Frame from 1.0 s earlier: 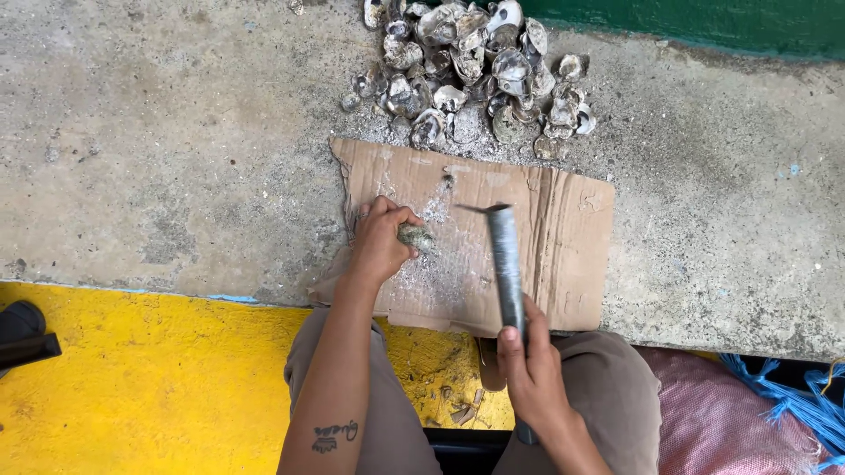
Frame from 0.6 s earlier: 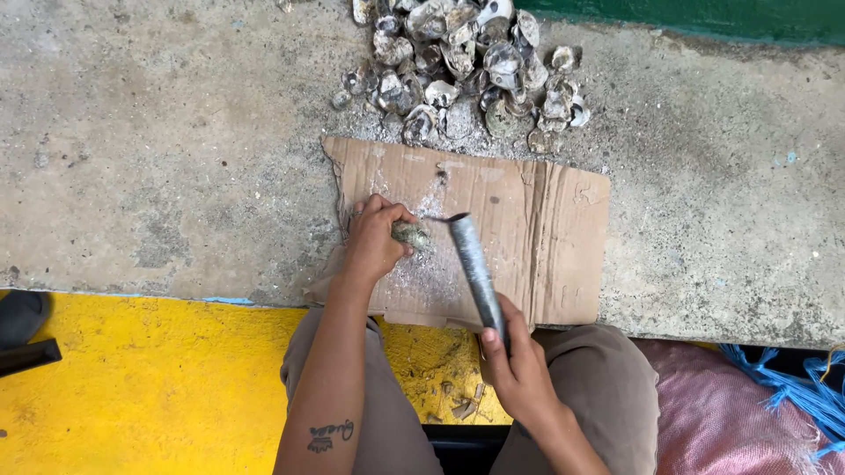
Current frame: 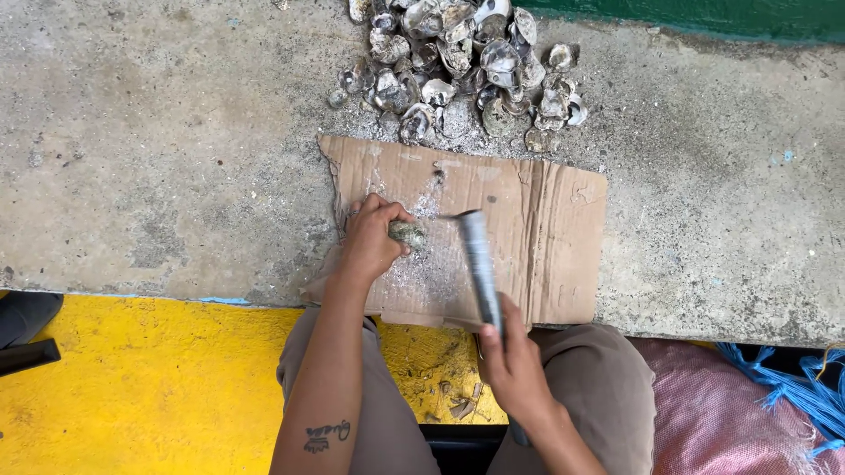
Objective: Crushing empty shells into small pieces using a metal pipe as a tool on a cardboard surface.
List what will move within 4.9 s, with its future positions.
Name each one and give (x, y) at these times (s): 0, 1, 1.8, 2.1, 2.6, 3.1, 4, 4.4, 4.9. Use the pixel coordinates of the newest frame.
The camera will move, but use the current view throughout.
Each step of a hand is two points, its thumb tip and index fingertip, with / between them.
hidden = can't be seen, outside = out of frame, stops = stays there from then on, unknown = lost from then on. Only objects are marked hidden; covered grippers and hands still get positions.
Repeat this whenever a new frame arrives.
gray metal pipe with spike: (491, 317) (475, 322) (475, 325) (507, 317) (499, 317) (480, 325) (494, 318) (496, 319) (477, 319)
left hand: (411, 256)/(412, 222) (408, 253)/(408, 220) (410, 253)/(411, 222) (410, 253)/(408, 221) (408, 238)/(410, 226) (400, 228)/(401, 215) stops
right hand: (482, 321)/(491, 293) (470, 328)/(480, 298) (477, 327)/(483, 305) (496, 334)/(502, 304) (492, 317)/(497, 293) (469, 323)/(477, 299) (483, 319)/(496, 289) (485, 321)/(499, 292) (476, 322)/(489, 297)

